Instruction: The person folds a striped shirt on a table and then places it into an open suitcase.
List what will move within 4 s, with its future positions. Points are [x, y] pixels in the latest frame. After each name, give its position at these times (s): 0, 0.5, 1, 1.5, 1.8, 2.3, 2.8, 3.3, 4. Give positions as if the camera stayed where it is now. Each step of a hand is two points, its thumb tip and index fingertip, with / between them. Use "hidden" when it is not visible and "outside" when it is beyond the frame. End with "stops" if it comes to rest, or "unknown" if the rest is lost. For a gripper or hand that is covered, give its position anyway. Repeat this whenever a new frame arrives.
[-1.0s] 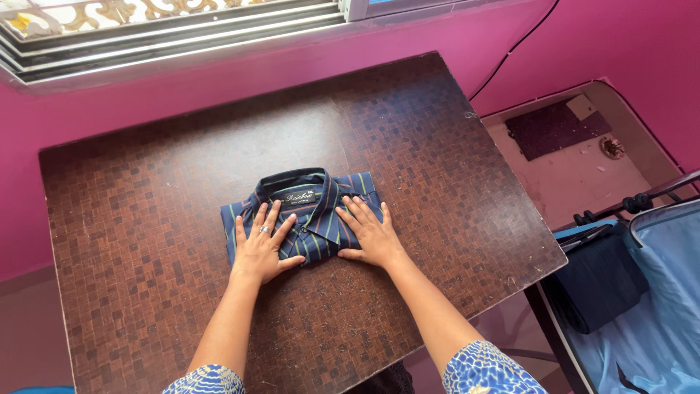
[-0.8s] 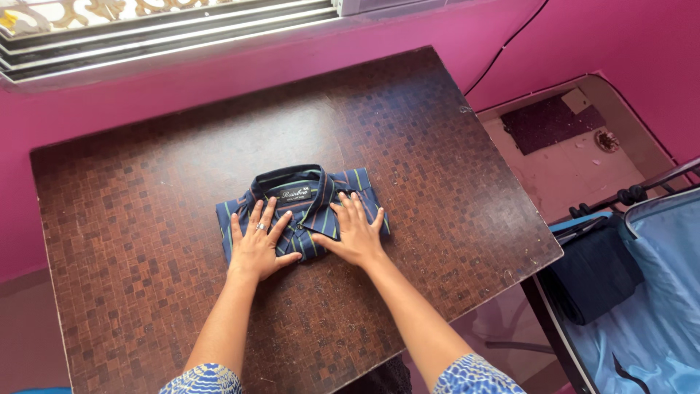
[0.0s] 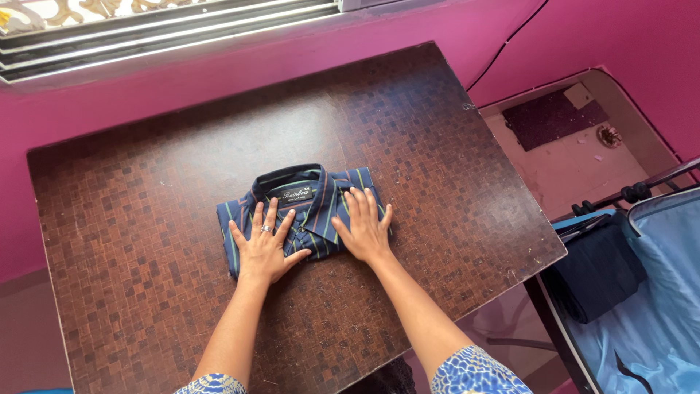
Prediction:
folded navy striped shirt: [303, 219] [303, 219] [308, 238] [327, 247] [337, 247] [353, 233] [396, 235] [504, 256] [622, 308]
left hand: [311, 253]/[292, 211] [291, 235]/[275, 206] [266, 222]/[227, 204] [278, 224]/[275, 238] [298, 231]/[298, 241] [294, 217]/[310, 221] [356, 215]/[369, 224] [477, 230]/[481, 235] [610, 280]/[596, 279]
right hand: [333, 220]/[348, 192] [338, 226]/[348, 196] [380, 203]/[401, 194] [359, 216]/[358, 228] [355, 230]/[370, 229] [376, 219]/[380, 210] [424, 220]/[422, 220] [537, 255]/[530, 253] [648, 322]/[640, 322]

